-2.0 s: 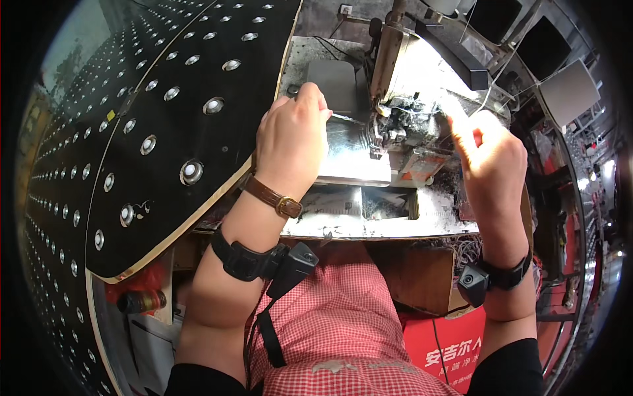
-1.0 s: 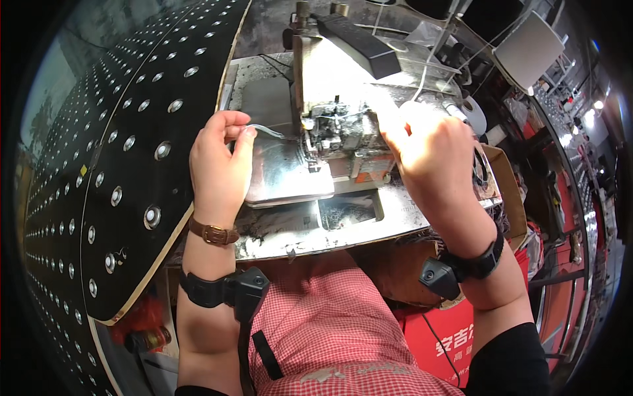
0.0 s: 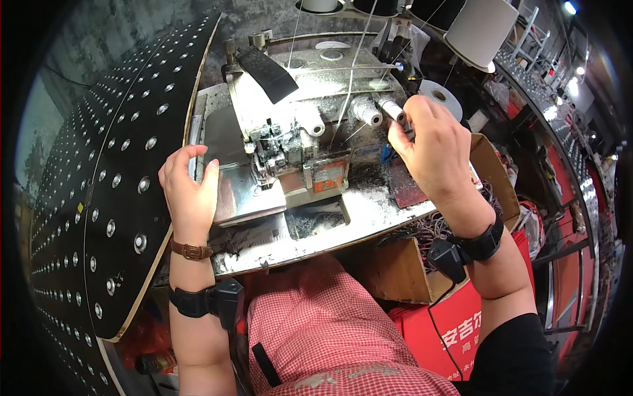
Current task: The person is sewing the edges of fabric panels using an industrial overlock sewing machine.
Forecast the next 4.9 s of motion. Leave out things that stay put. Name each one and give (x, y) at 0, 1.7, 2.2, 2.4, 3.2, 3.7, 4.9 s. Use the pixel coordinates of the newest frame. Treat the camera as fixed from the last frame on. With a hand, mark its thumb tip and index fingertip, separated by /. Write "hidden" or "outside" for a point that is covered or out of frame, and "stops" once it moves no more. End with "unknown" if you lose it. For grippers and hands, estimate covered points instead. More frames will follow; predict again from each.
small black patterned lighter: (408, 129) hidden hidden hidden (304, 324) (262, 347) hidden
right hand: (394, 117)/(410, 124) (314, 244)/(305, 224) (214, 267)/(223, 263) (246, 226)/(239, 217) (300, 315)/(287, 332) (261, 356)/(258, 333) (315, 382)/(292, 386)

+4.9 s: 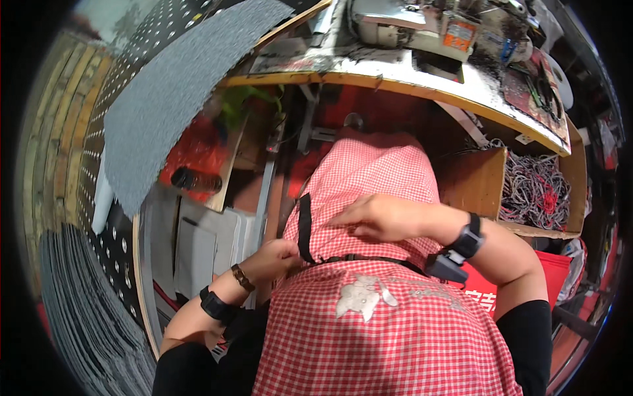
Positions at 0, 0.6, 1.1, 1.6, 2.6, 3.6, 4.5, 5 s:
small black patterned lighter: hidden hidden hidden hidden hidden (404, 217) (393, 190) (370, 232)
left hand: (304, 261)/(301, 266) (290, 251)/(286, 249) (339, 253)/(340, 239) (332, 218)/(324, 213) (358, 223)/(355, 217) (395, 254)/(413, 261) (316, 230)/(318, 226) (341, 247)/(337, 244)
right hand: (358, 233)/(334, 225) (330, 256)/(332, 251) (405, 252)/(395, 245) (360, 268)/(344, 259) (360, 227)/(362, 232) (406, 227)/(370, 206) (388, 213)/(386, 203) (358, 254)/(358, 241)

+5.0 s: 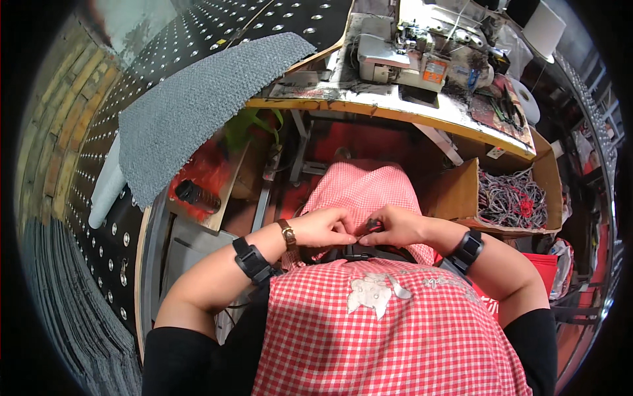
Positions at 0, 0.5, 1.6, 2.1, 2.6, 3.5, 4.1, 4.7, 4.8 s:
small black patterned lighter: (373, 226) (351, 237) (378, 213) (380, 204) (373, 208) (374, 228) (412, 238) (398, 233) (399, 231)
left hand: (348, 241)/(344, 240) (332, 245)/(318, 247) (353, 244)/(355, 240) (357, 237)/(357, 237) (351, 234)/(350, 234) (351, 234)/(351, 235) (346, 238)/(349, 235) (307, 247)/(305, 246) (310, 247)/(310, 249)
right hand: (364, 244)/(362, 236) (360, 253)/(348, 242) (372, 241)/(372, 235) (368, 228)/(366, 224) (364, 235)/(363, 229) (370, 232)/(361, 222) (406, 244)/(399, 239) (395, 243)/(389, 234) (393, 242)/(387, 233)

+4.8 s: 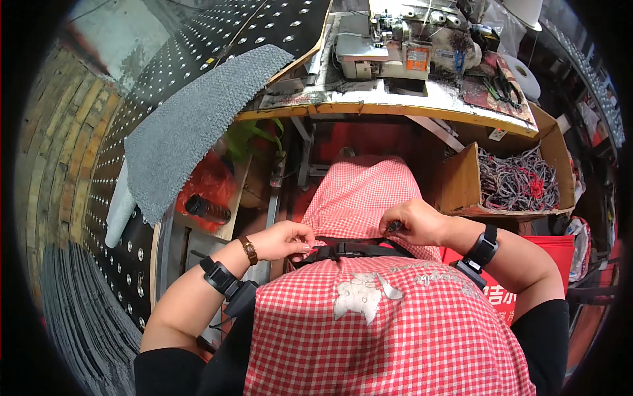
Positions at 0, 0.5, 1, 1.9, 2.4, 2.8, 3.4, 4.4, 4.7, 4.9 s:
small black patterned lighter: (395, 227) (344, 223) (339, 224) (369, 213) (372, 230) (373, 226) (410, 230) (389, 231) stops
left hand: (309, 250)/(309, 251) (303, 240)/(300, 228) (301, 231)/(295, 221) (346, 236)/(349, 235) (347, 233)/(348, 233) (349, 237)/(350, 235) (346, 237)/(348, 233) (301, 232)/(298, 236) (313, 246)/(305, 245) (308, 234)/(300, 233)
right hand: (390, 237)/(383, 230) (345, 233)/(337, 226) (340, 232)/(330, 227) (361, 226)/(355, 218) (370, 233)/(359, 226) (370, 231)/(360, 224) (404, 235)/(396, 230) (388, 244)/(377, 236) (387, 241)/(377, 235) (382, 241)/(374, 234)

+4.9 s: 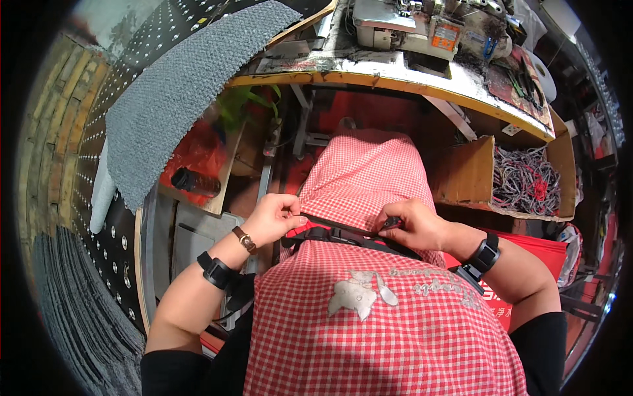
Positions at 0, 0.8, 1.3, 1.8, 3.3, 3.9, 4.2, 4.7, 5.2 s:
grey textured fabric panel: (170, 91) (170, 91) (170, 91) (182, 129) (245, 115) (252, 102) (255, 98) (266, 77) (273, 54)
small black patterned lighter: (392, 223) (384, 213) (374, 207) (312, 2) (413, 59) (415, 65) (419, 76) (422, 97) (424, 120)
left hand: (305, 219)/(296, 218) (308, 226)/(308, 227) (184, 155)/(201, 148) (133, 214)/(148, 181) (122, 236)/(120, 234) (119, 222)/(120, 219) (121, 217)/(119, 214) (128, 177)/(132, 172) (136, 129)/(144, 122)
right hand: (387, 235)/(379, 226) (377, 228)/(369, 218) (370, 223)/(358, 214) (277, 11)/(282, 6) (389, 48)/(394, 34) (393, 52)/(401, 36) (392, 66)/(400, 49) (391, 89)/(398, 63) (391, 115)/(395, 87)

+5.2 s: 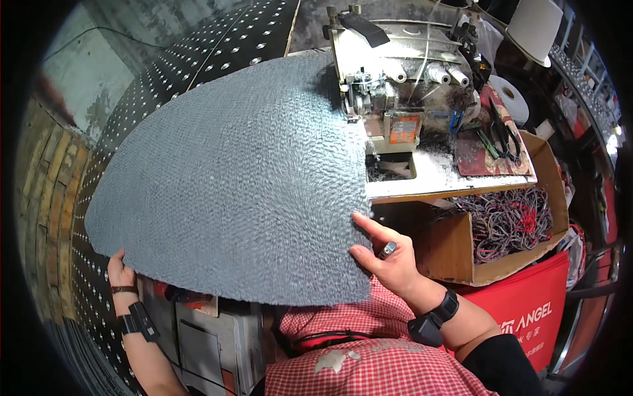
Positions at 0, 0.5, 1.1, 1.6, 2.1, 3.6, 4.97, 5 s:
grey textured fabric panel: (232, 173) (240, 133) (246, 96) (218, 158) (234, 207) (242, 209) (258, 213) (258, 211)
small black patterned lighter: (388, 249) (397, 217) (373, 160) (319, 199) (219, 312) (378, 263) (372, 315) (373, 314)
left hand: (123, 248)/(129, 240) (132, 193)/(138, 191) (140, 163)/(138, 154) (126, 289)/(130, 282) (151, 318)/(144, 311) (173, 324)/(181, 309) (125, 292)/(160, 256) (124, 293)/(158, 257)
right hand: (353, 253)/(353, 217) (364, 212)/(362, 199) (358, 152)/(362, 137) (320, 200)/(297, 174) (198, 340)/(234, 341) (346, 278)/(344, 223) (351, 347)/(337, 282) (351, 345)/(338, 280)

